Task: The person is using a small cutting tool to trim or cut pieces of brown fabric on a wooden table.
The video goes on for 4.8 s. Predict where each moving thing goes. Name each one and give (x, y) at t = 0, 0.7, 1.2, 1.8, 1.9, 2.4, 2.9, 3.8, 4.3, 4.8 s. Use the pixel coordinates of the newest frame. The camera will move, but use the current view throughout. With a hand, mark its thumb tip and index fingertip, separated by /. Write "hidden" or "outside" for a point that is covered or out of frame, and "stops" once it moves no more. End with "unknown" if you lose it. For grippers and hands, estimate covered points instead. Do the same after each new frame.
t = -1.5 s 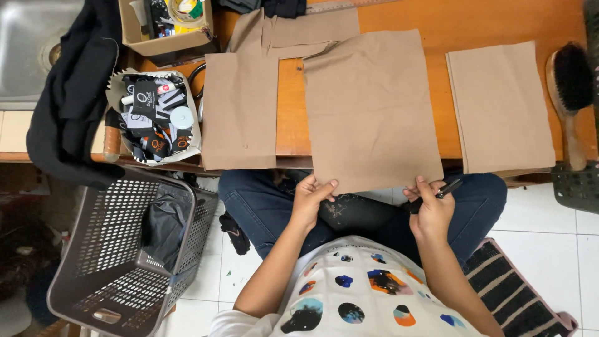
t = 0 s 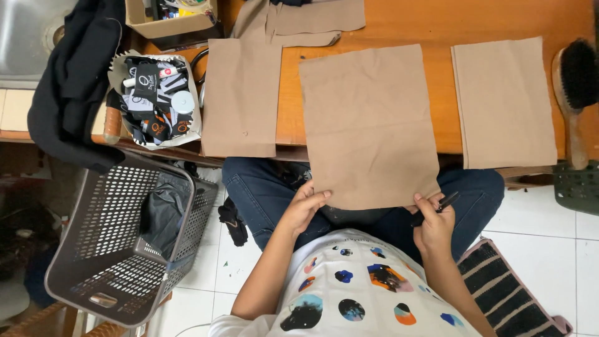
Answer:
brown fabric piece: (369, 127) (368, 126) (366, 127) (373, 166) (376, 195) (368, 202) (354, 197) (348, 213) (351, 216) (326, 197)
small black thread snips: (440, 206) (458, 206) (449, 205) (410, 240) (403, 248) (440, 230) (430, 203) (462, 210) (468, 213) (456, 211)
left hand: (330, 193)/(333, 177) (322, 182)/(326, 167) (347, 187)/(357, 193) (363, 225)/(358, 239) (356, 237)/(357, 243) (356, 216)/(314, 156) (339, 164)/(335, 169) (304, 190)/(301, 187) (319, 191)/(320, 188) (297, 182)/(324, 178)
right hand: (418, 195)/(436, 211) (434, 191)/(451, 209) (420, 198)/(440, 212) (395, 231)/(411, 242) (392, 248)/(404, 254) (410, 225)/(437, 241) (402, 197)/(427, 211) (413, 219)/(453, 224) (421, 210)/(458, 224) (428, 198)/(444, 224)

